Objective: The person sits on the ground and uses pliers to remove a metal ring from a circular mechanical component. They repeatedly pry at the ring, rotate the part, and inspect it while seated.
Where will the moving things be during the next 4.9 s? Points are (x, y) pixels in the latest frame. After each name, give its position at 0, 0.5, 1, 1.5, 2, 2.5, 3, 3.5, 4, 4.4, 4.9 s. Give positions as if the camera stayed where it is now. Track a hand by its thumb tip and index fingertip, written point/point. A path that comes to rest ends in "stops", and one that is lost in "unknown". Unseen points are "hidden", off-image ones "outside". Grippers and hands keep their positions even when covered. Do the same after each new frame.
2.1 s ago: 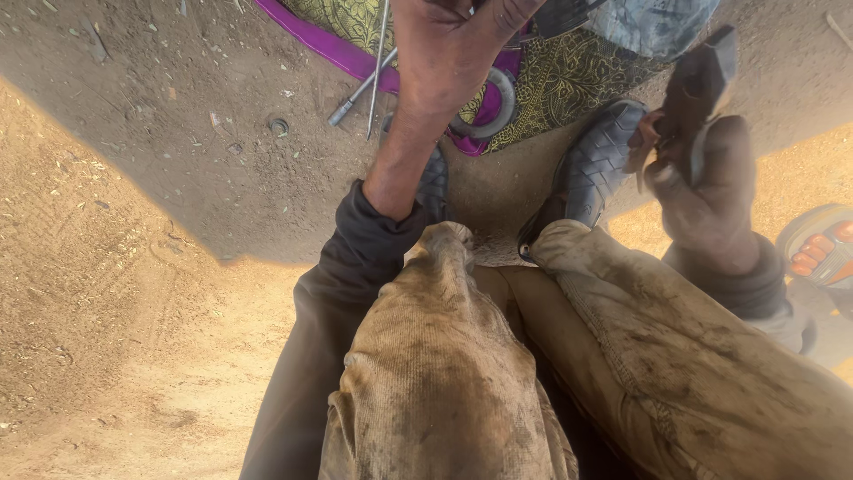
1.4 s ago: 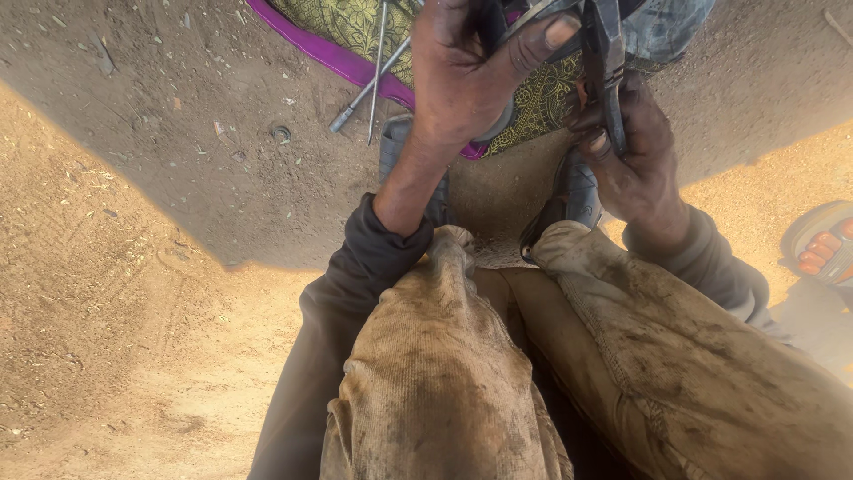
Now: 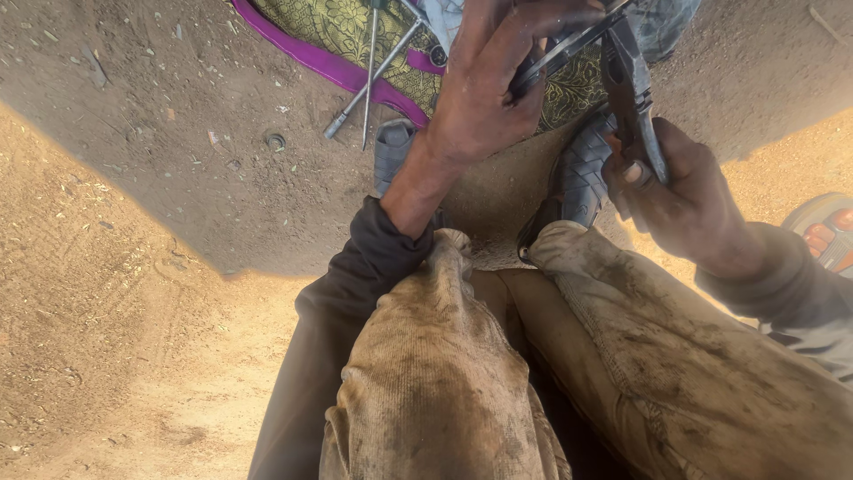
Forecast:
metal pliers: (633, 100) (764, 65) (683, 28) (679, 14) (716, 13) (723, 12) (710, 11) (712, 15) (702, 23) (703, 26) (697, 34)
round metal clutch basket: (553, 40) (529, 68) (533, 67) (536, 57) (526, 45) (539, 50) (522, 47) (537, 52) (532, 53) (524, 48) (540, 55)
left hand: (534, 60)/(585, 21) (514, 41)/(523, 10) (527, 41)/(519, 14) (548, 27)/(530, 11) (549, 20)/(538, 8) (576, 104)/outside (549, 97)/outside (564, 106)/outside (551, 102)/outside (536, 90)/outside (550, 103)/outside
right hand: (628, 173)/(612, 163) (740, 123)/(737, 102) (743, 98)/(737, 75) (756, 93)/(746, 72) (766, 85)/(751, 70) (746, 64)/(727, 51) (770, 79)/(745, 73) (770, 76)/(740, 72) (782, 78)/(745, 76) (794, 78)/(750, 76) (763, 76)/(732, 66)

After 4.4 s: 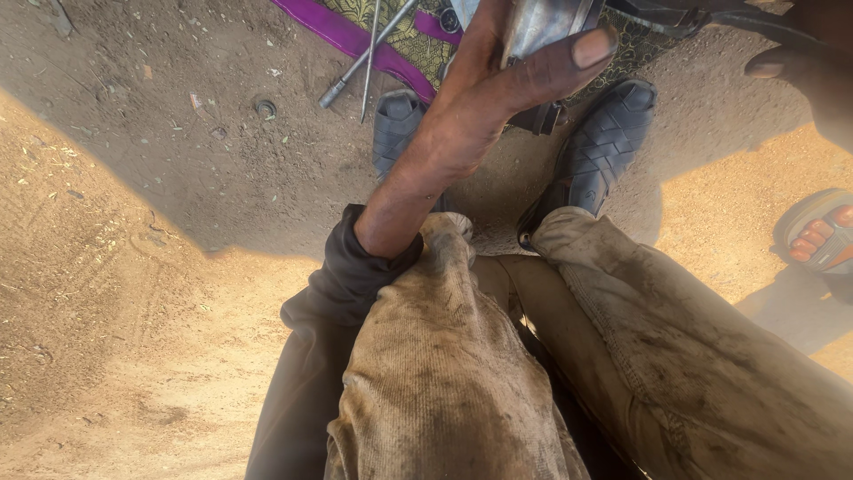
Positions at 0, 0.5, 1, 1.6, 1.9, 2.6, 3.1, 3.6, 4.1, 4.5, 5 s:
metal pliers: (713, 16) (707, 24) (707, 35) (715, 26) (726, 18) (693, 31) (717, 54) (727, 55) (708, 48) (712, 43) (712, 51)
round metal clutch basket: (549, 29) (567, 38) (574, 53) (547, 62) (548, 72) (551, 66) (559, 67) (560, 84) (582, 80) (593, 81) (608, 95)
left hand: (565, 78)/outside (580, 94)/outside (576, 110)/outside (551, 73)/outside (546, 55)/outside (520, 45)/(555, 10) (499, 22)/(572, 16) (524, 80)/(557, 14) (594, 146)/outside (605, 160)/outside (614, 190)/outside
right hand: (799, 76)/(756, 72) (770, 72)/(740, 60) (758, 68)/(739, 49) (758, 69)/(753, 41) (758, 67)/(756, 41) (705, 90)/(721, 74) (682, 81)/(696, 45) (722, 105)/(737, 70) (707, 104)/(719, 75) (712, 103)/(726, 76) (722, 116)/(733, 96)

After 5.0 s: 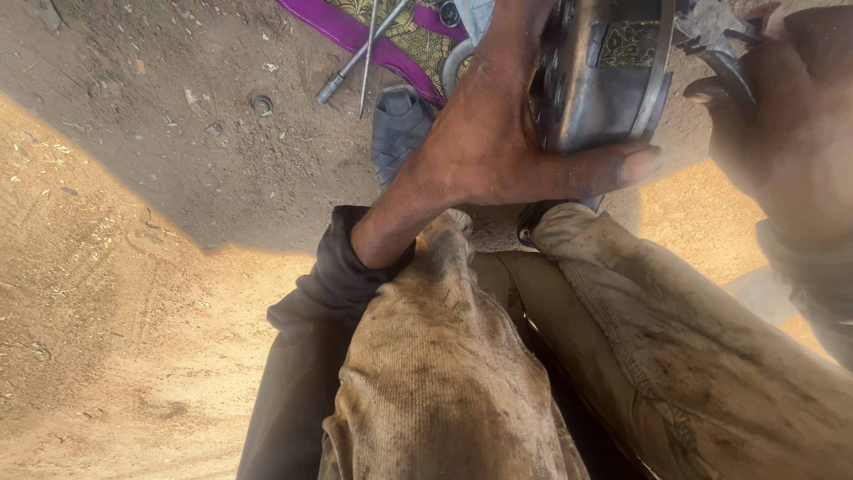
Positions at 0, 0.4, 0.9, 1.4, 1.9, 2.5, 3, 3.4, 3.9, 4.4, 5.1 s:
metal pliers: (713, 33) (692, 44) (673, 84) (666, 122) (708, 83) (767, 75) (734, 65) (720, 50) (712, 47) (701, 47) (706, 38)
round metal clutch basket: (606, 77) (585, 84) (551, 87) (543, 86) (522, 68) (527, 82) (550, 81) (547, 75) (554, 74) (558, 73) (560, 78)
left hand: (614, 177)/outside (586, 180)/outside (518, 151)/outside (514, 80)/(546, 0) outside/(558, 16) (441, 15)/(540, 10) (500, 70)/outside (522, 68)/outside (538, 70)/outside (556, 75)/outside (481, 49)/(559, 11)
right hand: (724, 101)/(735, 79) (736, 104)/(735, 86) (721, 122)/(717, 115) (687, 163)/(701, 160) (727, 124)/(745, 112) (760, 90)/(763, 69) (779, 61)/(768, 47) (776, 56)/(762, 65) (761, 71)/(758, 74) (738, 83)/(746, 84) (684, 89)/(675, 114)

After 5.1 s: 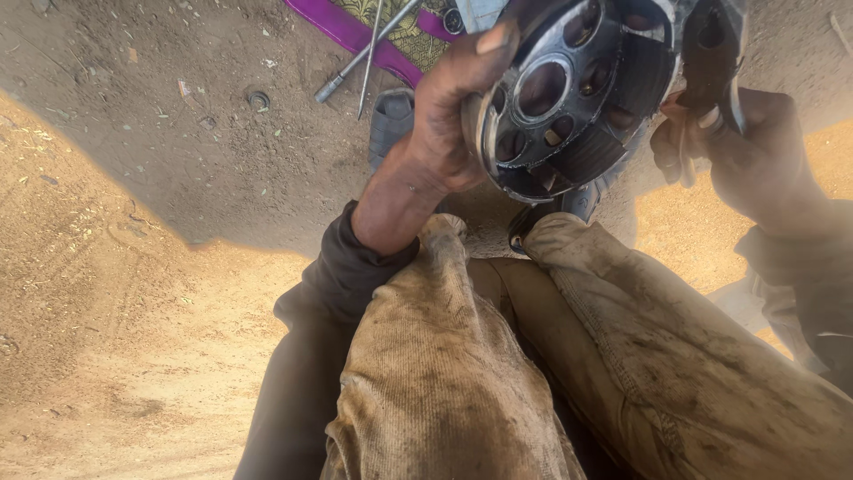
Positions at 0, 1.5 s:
metal pliers: (710, 67) (752, 103)
round metal clutch basket: (570, 93) (526, 60)
left hand: (498, 59)/(573, 28) (428, 34)/outside
right hand: (686, 113)/(675, 137) (707, 103)/(718, 89)

